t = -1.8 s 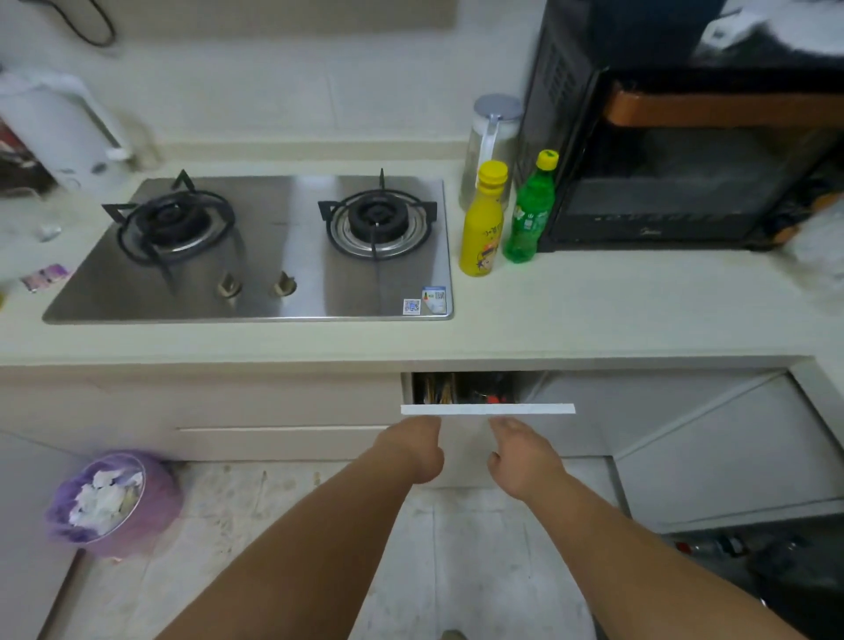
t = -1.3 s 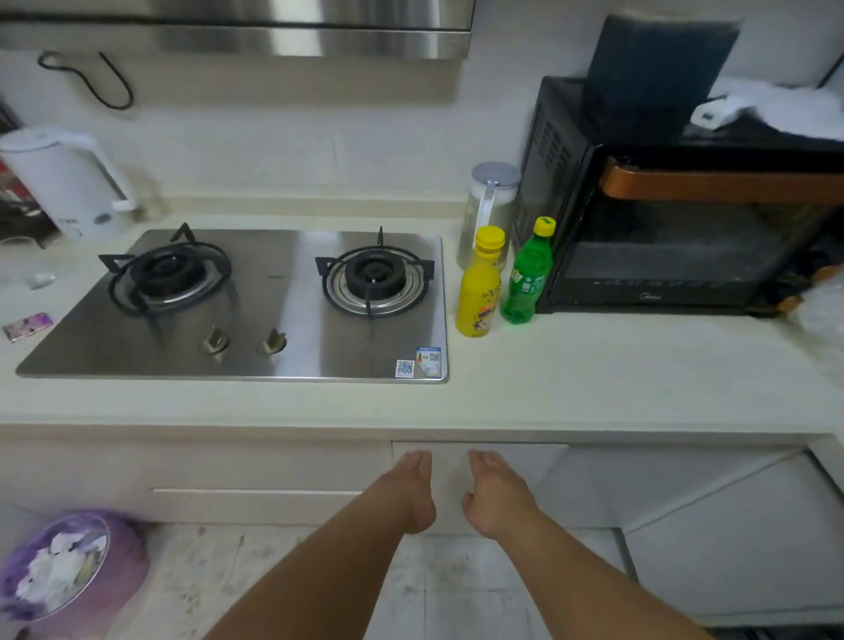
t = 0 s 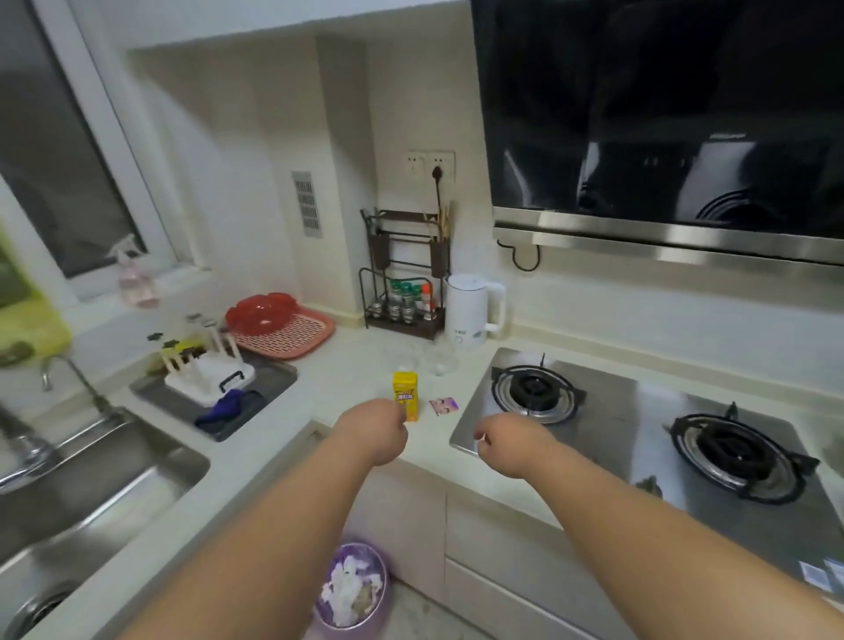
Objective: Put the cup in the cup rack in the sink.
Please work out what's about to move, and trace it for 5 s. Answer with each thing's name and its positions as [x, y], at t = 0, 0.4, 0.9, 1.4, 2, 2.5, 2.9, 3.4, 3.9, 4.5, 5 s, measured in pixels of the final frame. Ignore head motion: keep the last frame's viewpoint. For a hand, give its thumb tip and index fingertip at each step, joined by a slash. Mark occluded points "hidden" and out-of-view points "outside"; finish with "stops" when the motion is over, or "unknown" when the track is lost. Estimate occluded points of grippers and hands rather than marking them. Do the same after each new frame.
small clear glass cup: [406, 359] [406, 359] [397, 353] [380, 345] [248, 324] [229, 339] stops
clear glass mug: [442, 356] [442, 356] [442, 356] [442, 356] [442, 356] [442, 356] [442, 356] [442, 356] [442, 356] [406, 343] [216, 351]
left hand: [397, 421]/[401, 418] [360, 395]/[364, 387] [386, 360]/[380, 338] [384, 348]/[372, 338] [241, 317]/[245, 331] [217, 345]/[233, 352] [221, 356]/[237, 372] [289, 338]/[285, 342] [429, 364]/[429, 332] [404, 342]/[396, 327] [208, 347]/[207, 360]
right hand: [484, 438]/[478, 437] [443, 392]/[443, 394] [408, 368]/[413, 366] [381, 356]/[384, 352] [252, 324]/[252, 309] [214, 331]/[218, 321] [213, 338]/[211, 322] [329, 300]/[333, 293] [441, 339]/[452, 327] [408, 353]/[416, 338] [228, 353]/[228, 343]

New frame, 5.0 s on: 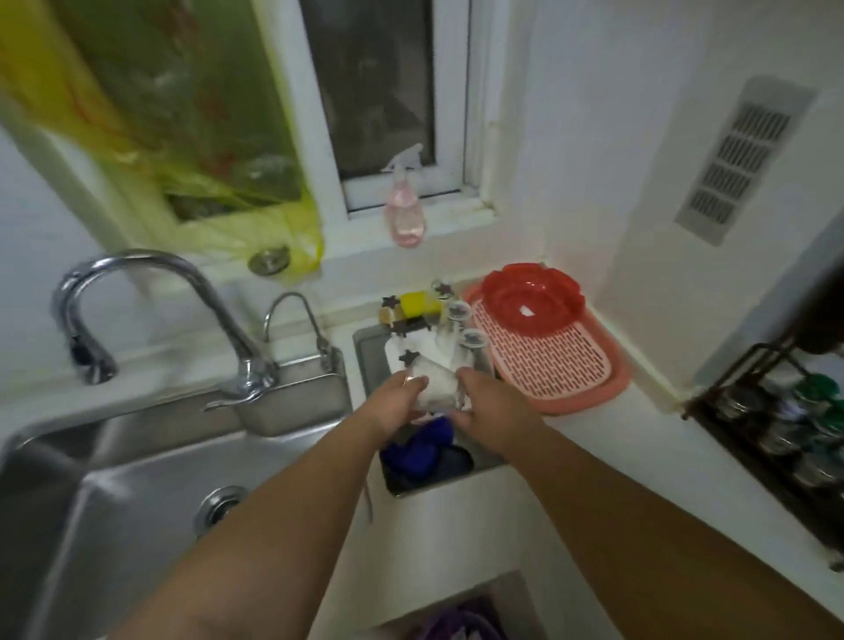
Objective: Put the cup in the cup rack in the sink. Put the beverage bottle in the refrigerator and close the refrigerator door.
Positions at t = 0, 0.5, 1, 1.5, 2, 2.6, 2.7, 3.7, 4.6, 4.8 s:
clear glass mug: [437, 387] [388, 351] [384, 352] [386, 368] [382, 378] [382, 378] [382, 378] hidden hidden hidden
left hand: [428, 378]/[421, 387] [382, 351]/[386, 354] [378, 354]/[396, 366] [379, 372]/[399, 386] [341, 368]/[341, 368] [635, 451]/[622, 440] [812, 630]/[792, 596] unknown
right hand: [447, 412]/[455, 387] [396, 366]/[410, 329] [389, 355]/[401, 324] [385, 368]/[397, 340] [393, 361]/[408, 333] [719, 542]/[742, 505] outside unknown

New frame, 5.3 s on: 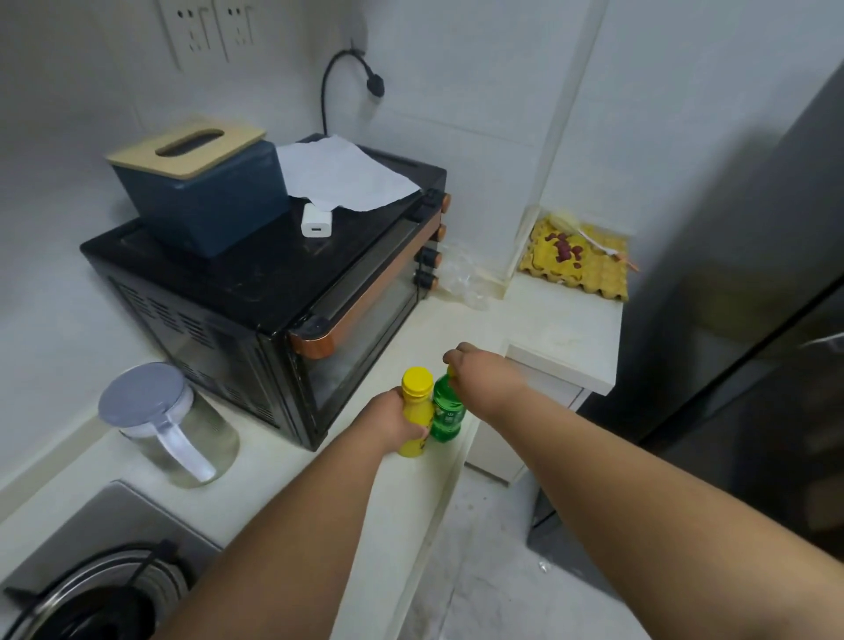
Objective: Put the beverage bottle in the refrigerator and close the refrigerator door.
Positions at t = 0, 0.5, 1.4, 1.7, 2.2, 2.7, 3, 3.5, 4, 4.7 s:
dark refrigerator door: [758, 442] [758, 442] outside outside outside hidden hidden hidden outside outside
left hand: [427, 433]/[413, 407] [423, 461]/[423, 489] outside outside outside outside unknown
right hand: [465, 379]/[455, 364] [542, 379]/[538, 346] outside outside outside unknown

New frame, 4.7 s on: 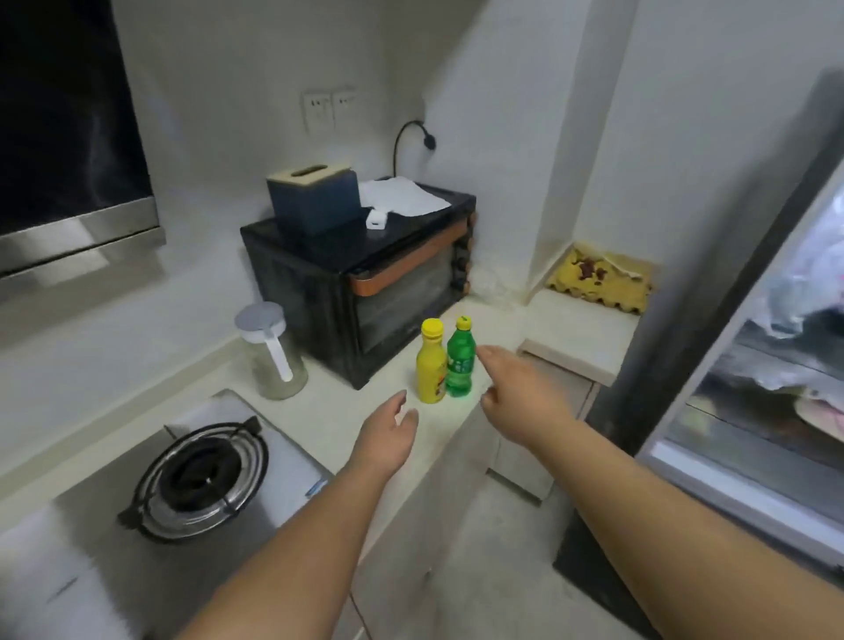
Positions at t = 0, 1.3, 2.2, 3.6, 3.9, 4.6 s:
yellow drink bottle: [431, 364] [638, 386] outside stops
green soda bottle: [460, 359] [669, 417] outside outside stops
left hand: [415, 411]/[404, 394] [652, 386]/[645, 375] outside unknown
right hand: [492, 393]/[477, 349] [695, 358]/[706, 345] outside outside outside outside

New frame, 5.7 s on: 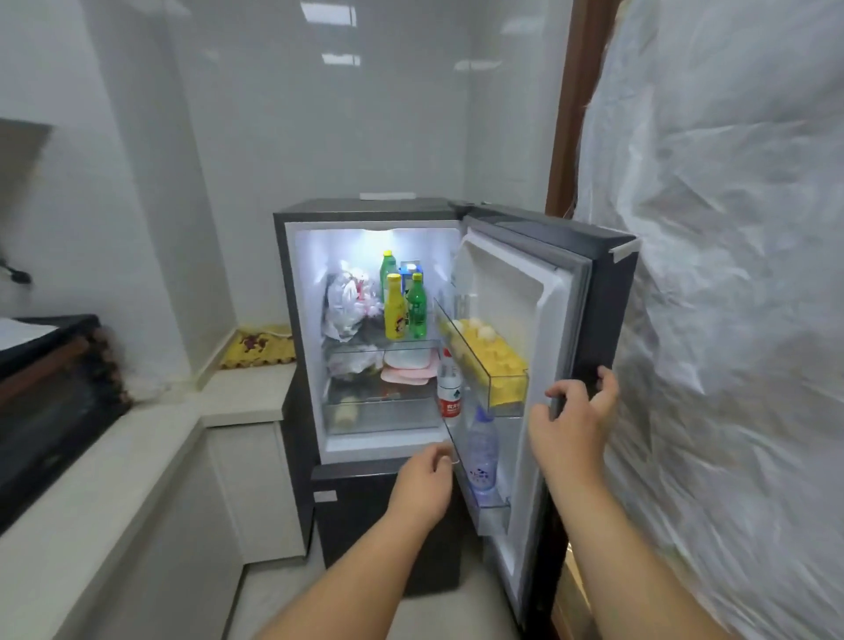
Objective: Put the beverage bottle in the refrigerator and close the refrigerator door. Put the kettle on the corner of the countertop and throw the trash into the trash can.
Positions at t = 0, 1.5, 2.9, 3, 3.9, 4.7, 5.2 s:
dark refrigerator door: [534, 396] [257, 271] [98, 333] [98, 333] hidden hidden hidden
left hand: [446, 455]/[457, 449] [296, 369]/[291, 346] [37, 509]/[42, 494] outside outside outside unknown
right hand: [543, 410]/[545, 399] [284, 358]/[291, 325] [100, 459]/[92, 429] [42, 498]/[33, 467] outside outside unknown

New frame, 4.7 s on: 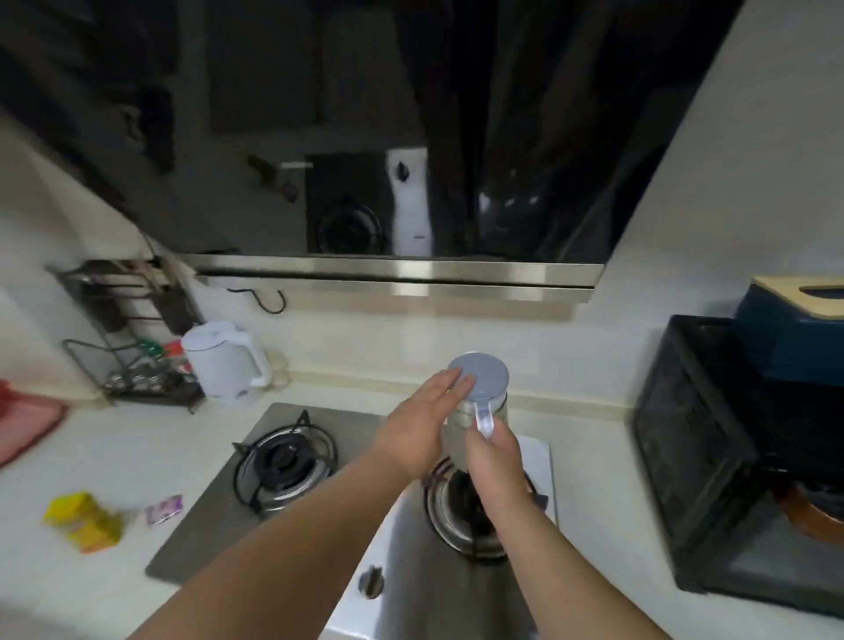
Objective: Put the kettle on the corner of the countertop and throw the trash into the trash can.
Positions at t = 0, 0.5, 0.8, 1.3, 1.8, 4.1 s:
clear pitcher with grey lid: [476, 412] [16, 523] outside outside outside hidden
small yellow drink carton: [83, 521] [83, 521] [83, 521] [83, 521] hidden outside
small purple wrapper: [164, 509] [164, 509] [164, 509] hidden hidden outside
left hand: [417, 422]/[466, 372] outside/[41, 463] outside outside outside outside
right hand: [467, 415]/[457, 418] [60, 525]/[48, 519] outside outside [22, 402]/[11, 400] outside

